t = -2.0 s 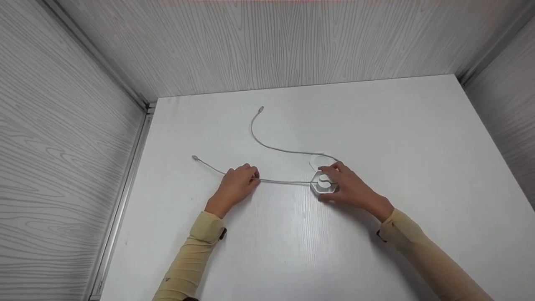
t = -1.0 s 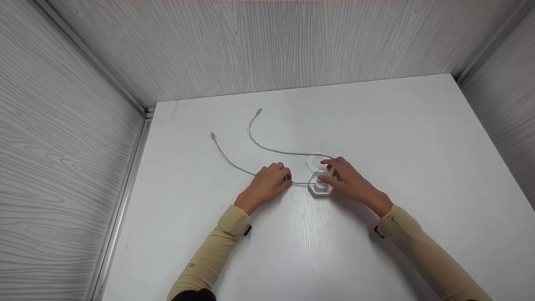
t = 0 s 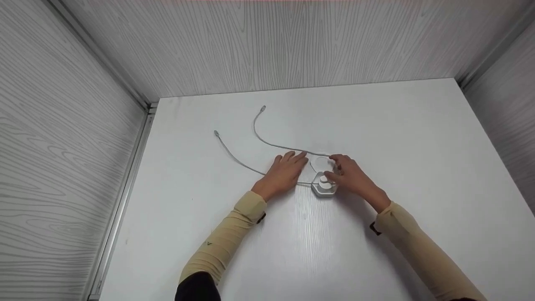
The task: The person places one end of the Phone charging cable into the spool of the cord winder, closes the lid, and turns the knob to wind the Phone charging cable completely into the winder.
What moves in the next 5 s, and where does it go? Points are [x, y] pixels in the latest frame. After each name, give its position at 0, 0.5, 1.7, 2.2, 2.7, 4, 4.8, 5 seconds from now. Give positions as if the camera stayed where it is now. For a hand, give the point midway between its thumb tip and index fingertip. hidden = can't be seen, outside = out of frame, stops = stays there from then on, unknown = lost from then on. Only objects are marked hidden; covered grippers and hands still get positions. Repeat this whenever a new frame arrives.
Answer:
grey phone charging cable: [304, 183] [305, 187] [319, 149] stops
left hand: [301, 160] [305, 159] [304, 161] [307, 156] [313, 156] [312, 170] [318, 181] [318, 182]
right hand: [325, 162] [323, 162] [329, 154] [331, 152] [331, 155] [331, 176] [330, 180] [330, 181]

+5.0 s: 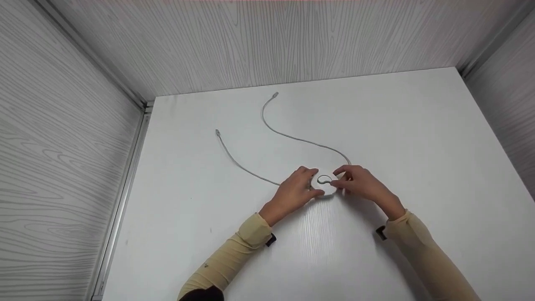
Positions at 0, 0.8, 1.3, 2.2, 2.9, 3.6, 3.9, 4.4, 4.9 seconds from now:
grey phone charging cable: [318, 145] [318, 145] [315, 144] [315, 145] [303, 183] [304, 181] [304, 183] [305, 182] [303, 173]
left hand: [317, 178] [311, 175] [305, 182] [302, 181] [286, 179] [283, 181] [287, 176] [308, 163] [307, 172]
right hand: [329, 176] [324, 173] [311, 181] [312, 181] [316, 179] [319, 176] [316, 177] [312, 181] [315, 172]

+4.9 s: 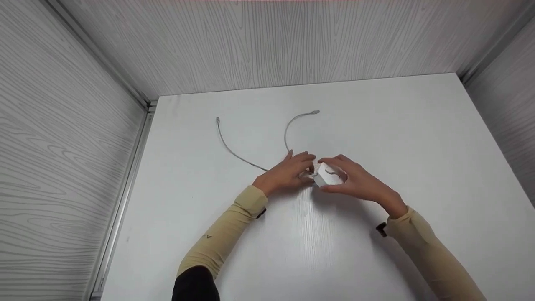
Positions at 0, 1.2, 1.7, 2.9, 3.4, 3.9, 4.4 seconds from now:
grey phone charging cable: [304, 174] [314, 169] [320, 165] [325, 166] [328, 172] stops
white hexagonal cord winder: [329, 176] [362, 150] [379, 147] [389, 149] [389, 149] [392, 148] [395, 147]
left hand: [309, 173] [278, 168] [264, 157] [262, 162] [266, 169] [264, 173] [263, 178]
right hand: [316, 172] [350, 140] [370, 134] [382, 134] [384, 135] [386, 133] [388, 132]

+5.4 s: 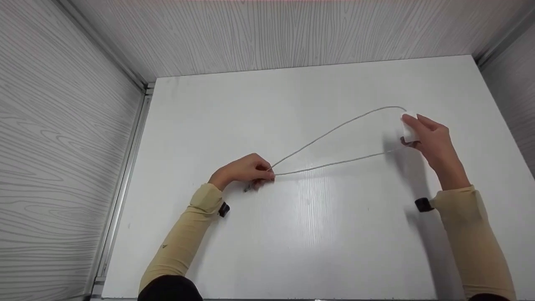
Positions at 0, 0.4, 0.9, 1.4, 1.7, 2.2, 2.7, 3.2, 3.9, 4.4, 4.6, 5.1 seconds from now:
grey phone charging cable: [336, 163] [333, 163] [328, 158] [315, 157] [312, 158] [278, 149] [281, 151] stops
white hexagonal cord winder: [410, 129] [400, 131] [388, 128] [360, 139] [345, 147] [333, 159] [329, 163] [325, 161] [322, 163] [319, 164] [319, 164] [324, 168]
left hand: [268, 175] [265, 164] [261, 151] [265, 135] [298, 135] [326, 152] [327, 156] [320, 156] [317, 157] [313, 159] [313, 160] [321, 163]
right hand: [405, 113] [393, 116] [380, 114] [345, 131] [332, 142] [320, 155] [326, 156] [335, 158] [339, 161] [343, 163] [341, 160] [317, 162]

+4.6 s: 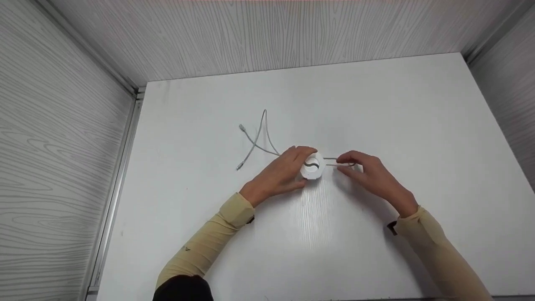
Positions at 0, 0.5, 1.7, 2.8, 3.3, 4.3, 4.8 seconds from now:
grey phone charging cable: [272, 153] [275, 153] [291, 117] [298, 119] stops
white hexagonal cord winder: [312, 166] [317, 169] [329, 157] [327, 163] [324, 168] stops
left hand: [306, 161] [313, 164] [311, 150] [319, 155] stops
right hand: [334, 161] [310, 163] [315, 143] [319, 140] [317, 145] [313, 149] [316, 150]

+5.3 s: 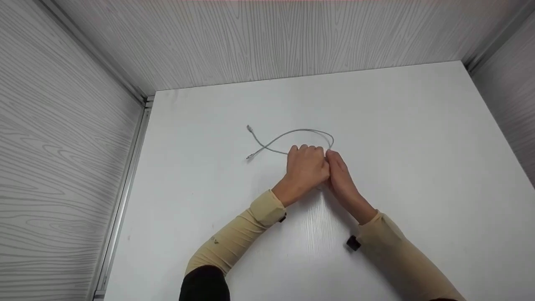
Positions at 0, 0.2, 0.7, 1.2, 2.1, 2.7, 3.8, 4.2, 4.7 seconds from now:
grey phone charging cable: [301, 130] [301, 129] [301, 130] [303, 131] [305, 132] [306, 129] [306, 135] stops

